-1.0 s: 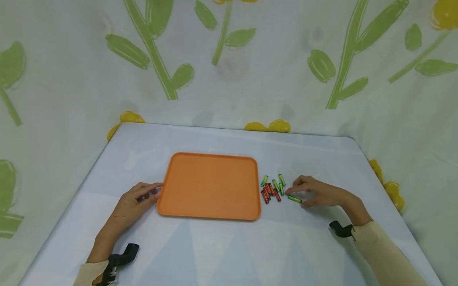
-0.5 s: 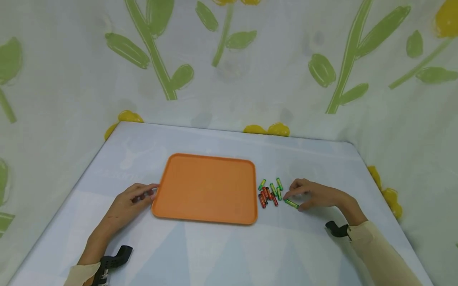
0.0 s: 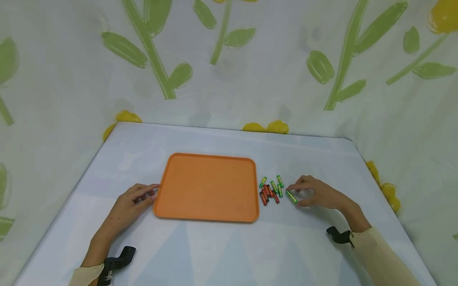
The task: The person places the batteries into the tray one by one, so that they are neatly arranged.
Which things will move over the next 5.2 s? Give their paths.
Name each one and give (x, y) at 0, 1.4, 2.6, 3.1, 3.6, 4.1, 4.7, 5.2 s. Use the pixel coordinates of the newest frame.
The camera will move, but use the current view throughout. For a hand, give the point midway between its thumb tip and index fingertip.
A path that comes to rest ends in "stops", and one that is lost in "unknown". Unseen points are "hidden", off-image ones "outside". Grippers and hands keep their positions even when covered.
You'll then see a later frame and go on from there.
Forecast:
green and yellow battery: (292, 197) (256, 194) (222, 195) (210, 193) (195, 193) (185, 191) (171, 189) (165, 188)
right hand: (290, 200) (255, 198) (219, 199) (206, 198) (191, 196) (182, 195) (167, 192) (161, 191)

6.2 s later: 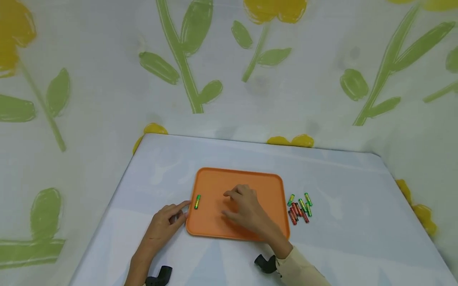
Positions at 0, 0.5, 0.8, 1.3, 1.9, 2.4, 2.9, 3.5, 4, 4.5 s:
green and yellow battery: (291, 199) (291, 199) (291, 199) (291, 199) (291, 199) (292, 199) (291, 198) (271, 203) (254, 205) (239, 204)
right hand: (221, 206) (253, 204) (266, 204) (281, 202) (289, 200) (291, 200) (289, 201) (269, 206) (253, 208) (237, 208)

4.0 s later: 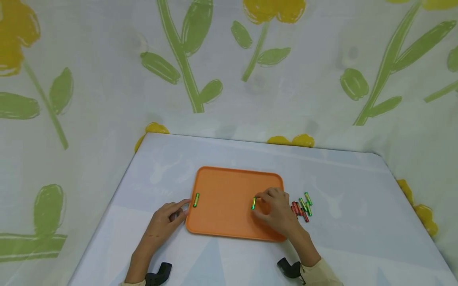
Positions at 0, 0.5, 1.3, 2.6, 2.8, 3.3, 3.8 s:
green and yellow battery: (254, 203) (239, 203) (218, 202) (200, 199) stops
right hand: (252, 207) (237, 207) (215, 206) (198, 203) (199, 202) (214, 204) (238, 206)

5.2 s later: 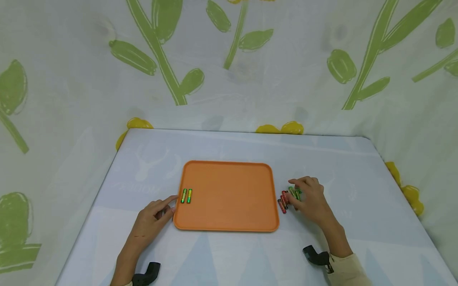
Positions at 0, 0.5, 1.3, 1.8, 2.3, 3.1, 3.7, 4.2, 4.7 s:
green and yellow battery: (298, 188) (298, 188) (300, 187) (290, 188) (275, 195) (261, 200) (251, 200) (242, 202) (229, 205)
right hand: (288, 190) (297, 189) (298, 189) (290, 191) (274, 197) (260, 201) (249, 204) (239, 206) (226, 208)

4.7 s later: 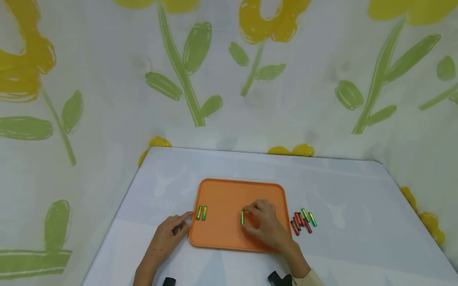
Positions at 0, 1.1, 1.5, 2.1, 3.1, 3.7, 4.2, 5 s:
green and yellow battery: (243, 218) (216, 216) (211, 214) stops
right hand: (240, 221) (213, 219) (209, 217) (206, 215) (232, 215) (251, 215) (269, 214) (294, 212)

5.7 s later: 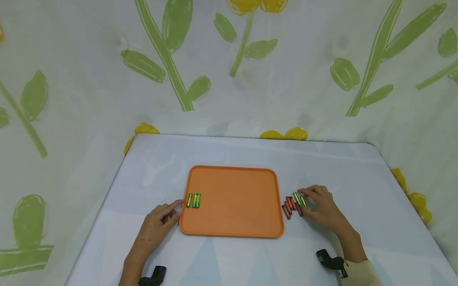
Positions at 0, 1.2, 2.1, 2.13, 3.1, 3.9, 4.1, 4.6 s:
green and yellow battery: (297, 199) (288, 201) (258, 205) (257, 205) (237, 205) (220, 203) (214, 203) (205, 202)
right hand: (300, 202) (288, 204) (257, 209) (256, 209) (236, 208) (219, 206) (213, 206) (204, 205)

